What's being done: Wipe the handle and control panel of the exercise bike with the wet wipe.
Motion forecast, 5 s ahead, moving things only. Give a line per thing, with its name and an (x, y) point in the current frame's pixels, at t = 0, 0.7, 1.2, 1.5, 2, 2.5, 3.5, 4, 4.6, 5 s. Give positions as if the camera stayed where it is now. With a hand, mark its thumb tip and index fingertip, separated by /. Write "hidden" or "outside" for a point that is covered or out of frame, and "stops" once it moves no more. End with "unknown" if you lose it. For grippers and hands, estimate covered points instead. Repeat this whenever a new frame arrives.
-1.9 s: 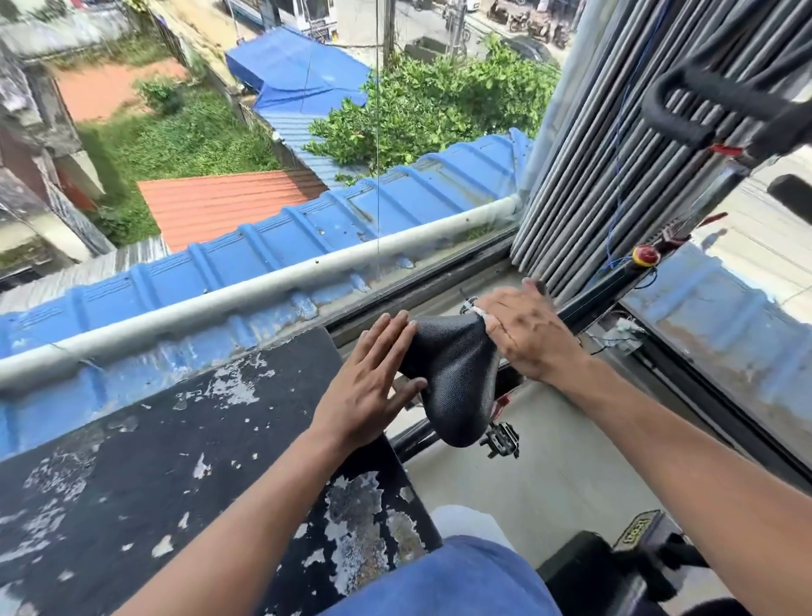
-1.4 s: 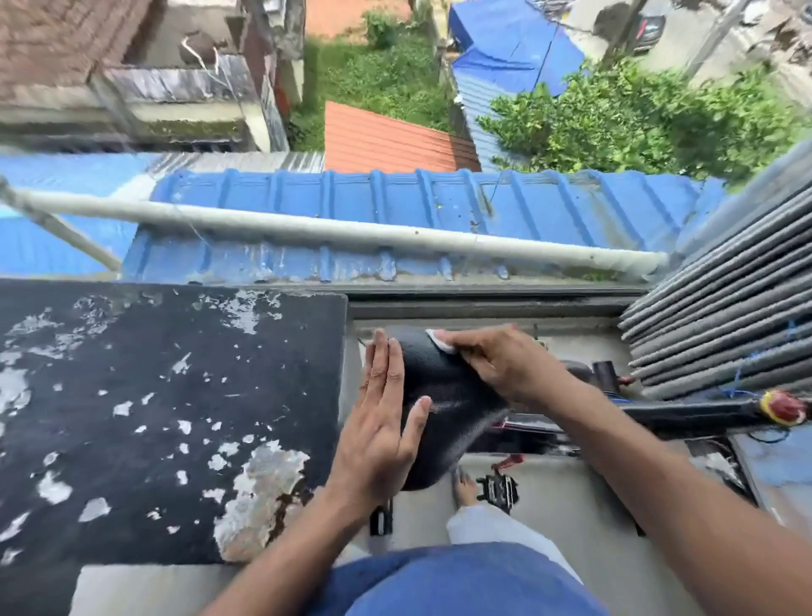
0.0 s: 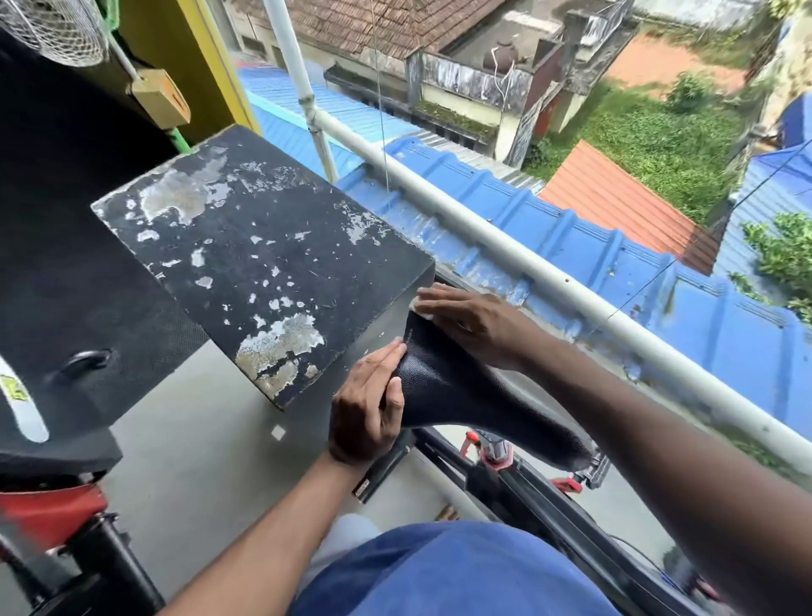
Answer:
white wet wipe: (420, 306) (437, 363) (467, 388) (439, 370) (442, 376) (408, 371) (385, 400) (409, 401) (588, 439) (437, 359)
left hand: (388, 372)/(397, 346) (377, 357)/(384, 335) (473, 324)/(478, 326) (470, 320)/(484, 336) (477, 325)/(459, 328) (478, 326)/(466, 338) (448, 336)/(481, 352) (446, 335)/(480, 350) (450, 338)/(481, 352) (448, 310)/(482, 335)
right hand: (435, 321)/(416, 310) (460, 384)/(438, 357) (482, 423)/(476, 382) (391, 390)/(439, 361) (376, 359)/(451, 367) (365, 390)/(393, 361) (344, 392)/(387, 398) (362, 376)/(423, 403) (535, 417)/(596, 448) (384, 366)/(431, 348)

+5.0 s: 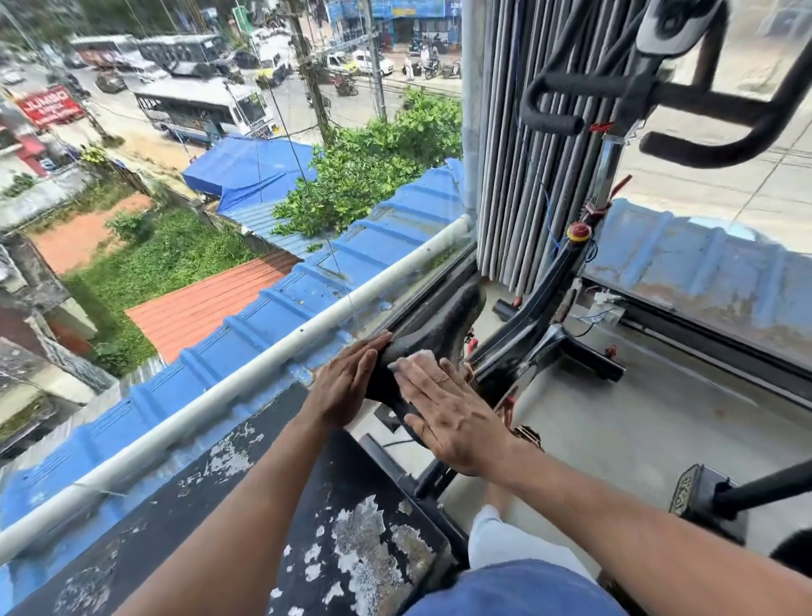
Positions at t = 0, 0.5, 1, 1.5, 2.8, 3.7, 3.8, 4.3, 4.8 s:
white wet wipe: (411, 363) (458, 295) (561, 253) (697, 182) (638, 143) (671, 150) (674, 143) (674, 144) (713, 154)
left hand: (372, 346)/(390, 334) (382, 360)/(384, 338) (507, 261)/(508, 257) (620, 193)/(627, 178) (645, 102)/(663, 75) (646, 105)/(664, 73) (644, 110)/(662, 72) (706, 100)/(732, 61) (718, 95)/(735, 63)
right hand: (411, 415)/(400, 370) (479, 318)/(456, 283) (575, 258)/(568, 245) (724, 183)/(708, 162) (660, 143)/(648, 121) (689, 157)/(683, 140) (688, 149)/(683, 135) (654, 170)/(688, 141) (678, 181)/(719, 146)

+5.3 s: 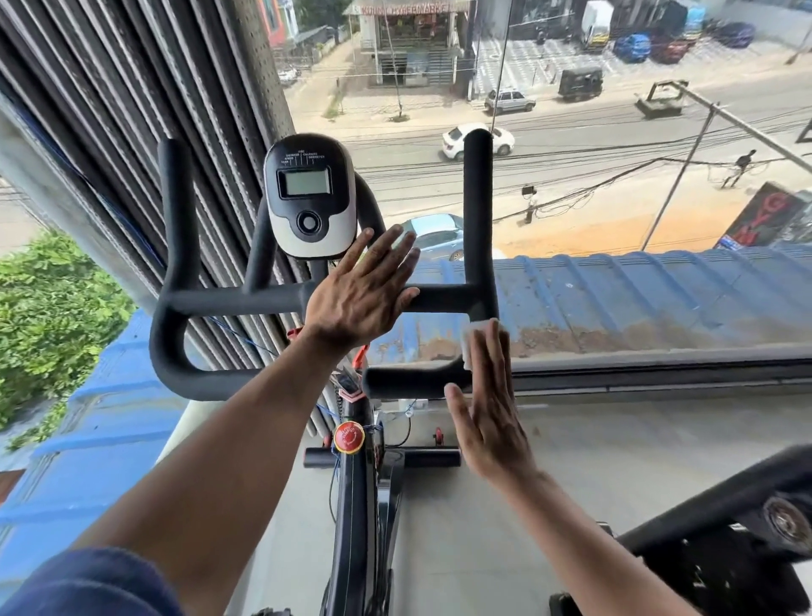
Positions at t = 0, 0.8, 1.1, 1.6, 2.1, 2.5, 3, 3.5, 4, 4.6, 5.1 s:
white wet wipe: (477, 340) (473, 297) (477, 280) (470, 236) (459, 192) (471, 182) (489, 173) (484, 237) (466, 296) (450, 298) (366, 298)
left hand: (414, 285)/(408, 240) (412, 283)/(396, 258) (413, 283)/(397, 264) (413, 283)/(395, 262) (413, 285)/(394, 262) (415, 282)/(394, 259) (415, 283)/(394, 259) (407, 282)/(391, 243) (329, 301)/(317, 246) (330, 305)/(317, 247) (320, 297)/(272, 229)
right hand: (452, 372)/(479, 327) (464, 329)/(476, 277) (476, 325)/(471, 273) (479, 296)/(467, 242) (491, 222)/(466, 194) (487, 231)/(479, 182) (484, 218)/(493, 168) (498, 249)/(491, 232) (480, 300)/(477, 299) (471, 313)/(454, 303) (385, 313)/(366, 301)

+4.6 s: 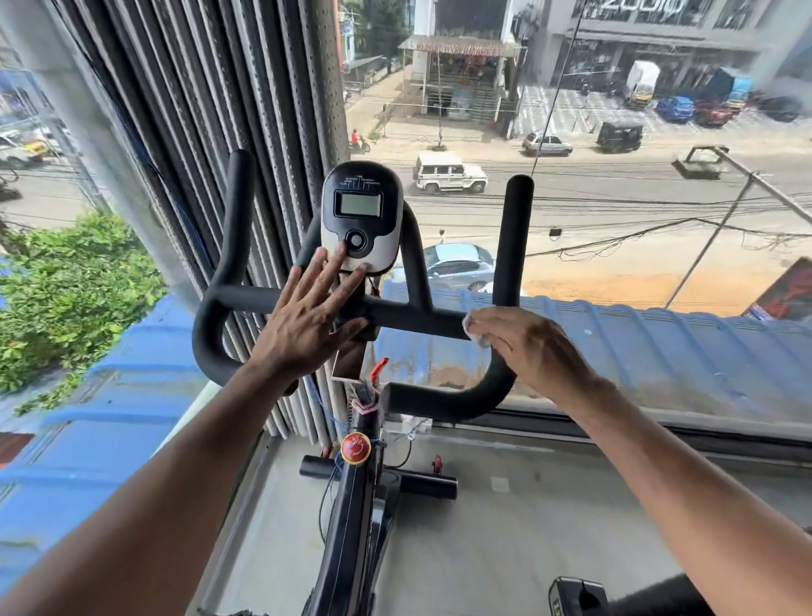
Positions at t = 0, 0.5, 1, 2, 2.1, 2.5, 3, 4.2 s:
white wet wipe: (473, 328) (394, 316) (413, 323) (477, 332) (485, 332) (397, 325) (325, 311) (320, 329)
left hand: (360, 317)/(356, 263) (353, 309)/(319, 241) (323, 295)/(318, 242) (323, 293)/(320, 241) (328, 292)/(322, 240) (279, 311)/(270, 264) stops
right hand: (491, 345)/(476, 332) (409, 333)/(394, 319) (439, 332)/(422, 332) (492, 340)/(483, 337) (501, 342)/(489, 338) (415, 331)/(401, 329) (349, 306)/(342, 312) (336, 323)/(338, 334)

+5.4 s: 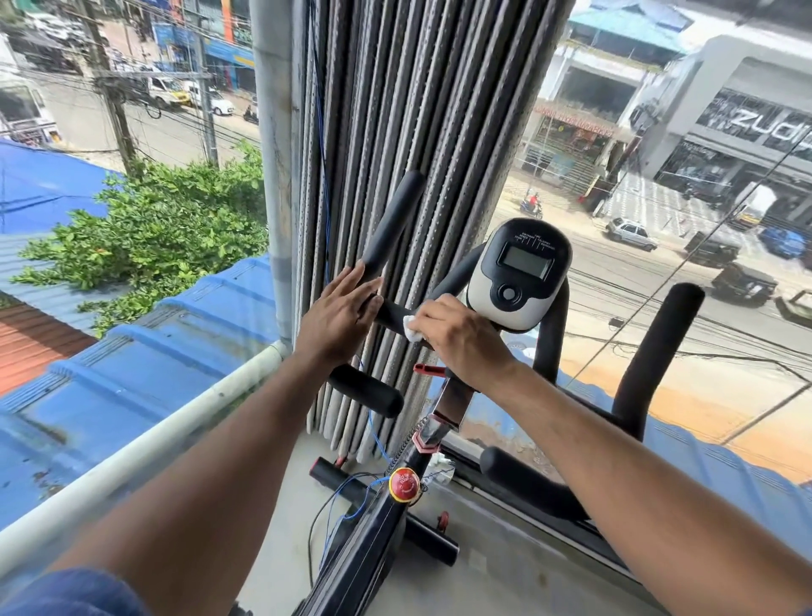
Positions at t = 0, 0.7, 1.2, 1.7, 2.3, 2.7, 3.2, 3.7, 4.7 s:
white wet wipe: (411, 328) (370, 309) (397, 331) (375, 323) (354, 268) (366, 246) (380, 219) (395, 191) (336, 285)
left hand: (377, 297)/(379, 275) (354, 357)/(322, 320) (350, 359)/(321, 323) (350, 360)/(323, 321) (356, 325)/(326, 290) (373, 321)/(336, 281) (391, 318)/(349, 269) (382, 315)/(348, 271) (290, 346)/(280, 312)
right hand: (432, 329)/(424, 335) (389, 294)/(374, 303) (403, 307)/(392, 322) (372, 313)/(371, 318) (367, 263)/(367, 273) (381, 211)/(384, 222) (400, 180)/(406, 192) (402, 175)/(407, 186) (343, 285)/(340, 287)

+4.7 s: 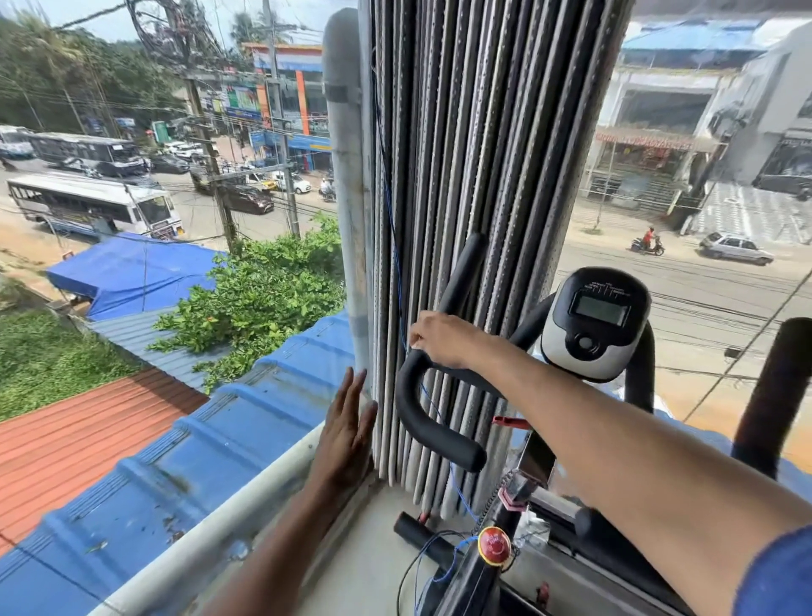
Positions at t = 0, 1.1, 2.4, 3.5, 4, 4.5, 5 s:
white wet wipe: (414, 343) (456, 456) (406, 334) hidden (481, 470) outside (610, 588)
left hand: (378, 402)/(366, 371) (463, 341)/(469, 307) (471, 301)/(494, 281) (468, 309)/(485, 286) (469, 358)/(465, 328) (520, 438)/(517, 385) (576, 465)/(586, 413)
right hand: (420, 342)/(417, 344) (469, 446)/(459, 461) (418, 354)/(409, 359) (424, 415)/(408, 427) (489, 461)/(468, 471) (585, 609)/(567, 592) (617, 585)/(613, 566)

